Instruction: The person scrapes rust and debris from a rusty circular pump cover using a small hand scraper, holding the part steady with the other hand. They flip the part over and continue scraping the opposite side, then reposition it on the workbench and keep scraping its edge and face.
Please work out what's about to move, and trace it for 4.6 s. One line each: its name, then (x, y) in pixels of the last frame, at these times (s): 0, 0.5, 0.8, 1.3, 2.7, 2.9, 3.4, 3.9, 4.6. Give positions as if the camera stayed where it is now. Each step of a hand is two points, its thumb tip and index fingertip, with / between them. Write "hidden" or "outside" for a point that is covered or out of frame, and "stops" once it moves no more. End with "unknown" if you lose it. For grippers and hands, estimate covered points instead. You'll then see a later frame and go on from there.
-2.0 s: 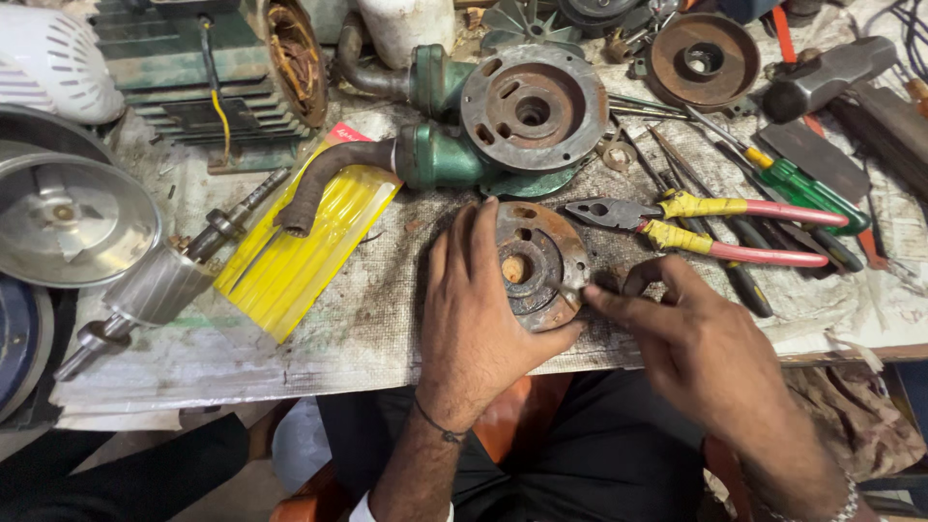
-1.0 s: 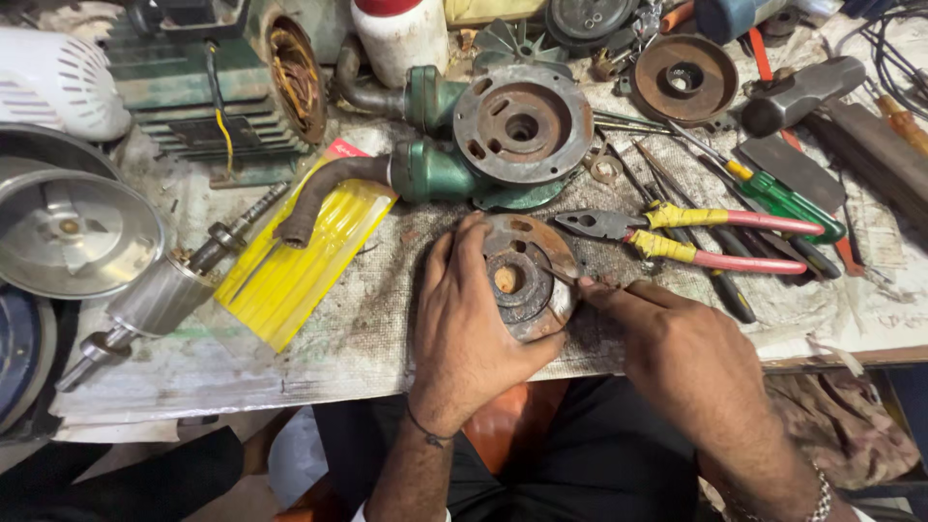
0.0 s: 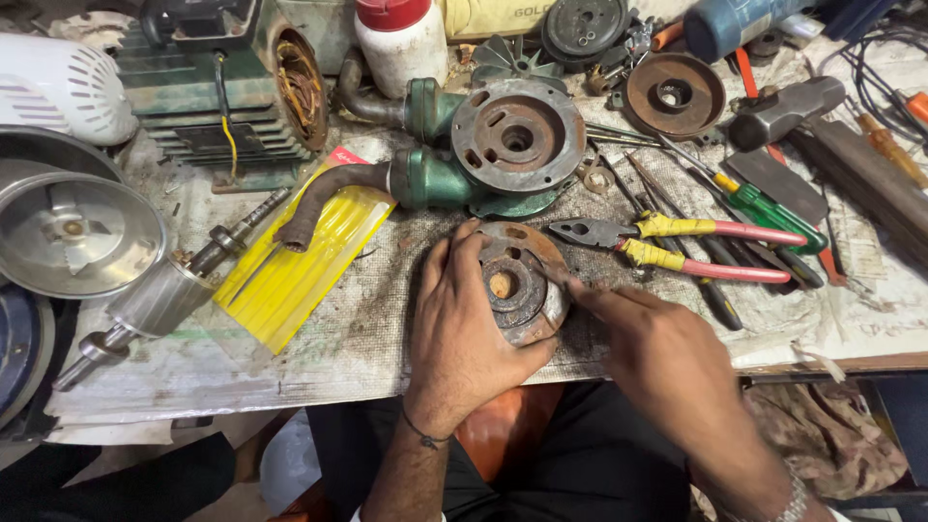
small thin metal scraper: (551, 270) (552, 268) (558, 278) (556, 273) (558, 281) (561, 292) (560, 287) (555, 289) (549, 271)

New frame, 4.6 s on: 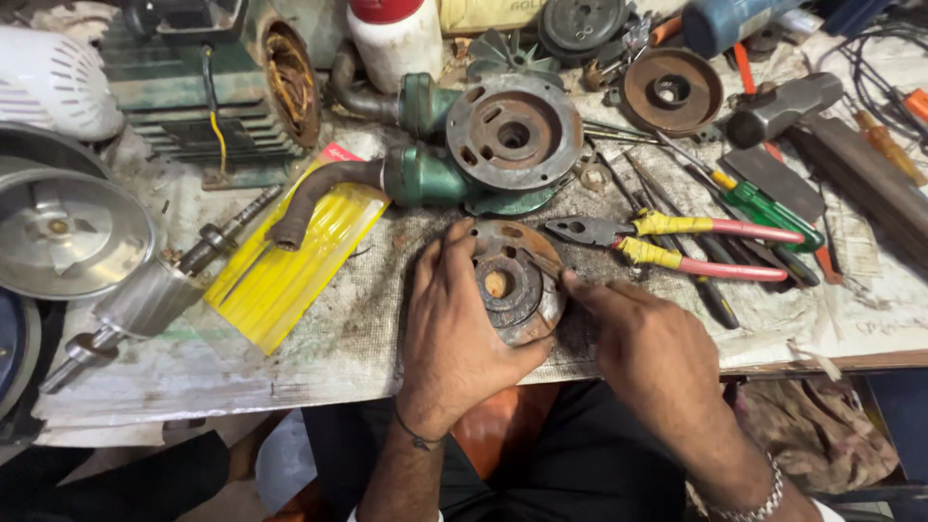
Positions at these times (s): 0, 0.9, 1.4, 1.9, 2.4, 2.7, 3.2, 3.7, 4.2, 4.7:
left hand: (545, 336)/(474, 233) (540, 332)/(470, 229) (544, 333)/(483, 242) (540, 335)/(484, 243) (544, 338)/(488, 245) (540, 336)/(484, 245) (542, 338)/(486, 248) (544, 334)/(486, 246) (544, 334)/(473, 227) (547, 334)/(473, 225)

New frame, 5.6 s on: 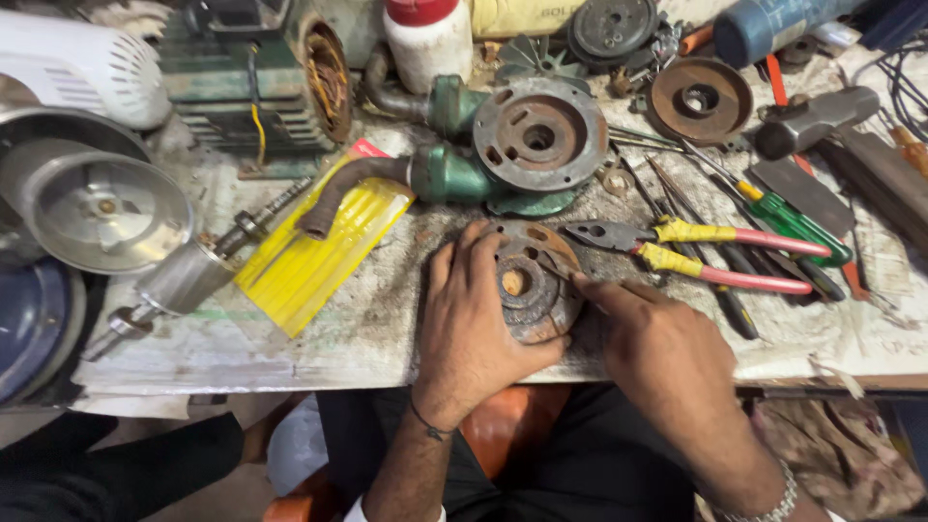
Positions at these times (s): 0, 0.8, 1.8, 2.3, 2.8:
small thin metal scraper: (561, 273) (578, 284) (588, 279) (581, 272) (573, 262)
right hand: (622, 327)/(582, 287) (638, 331)/(603, 297) (646, 338)/(614, 293) (646, 323)/(609, 285) (632, 314)/(593, 273)

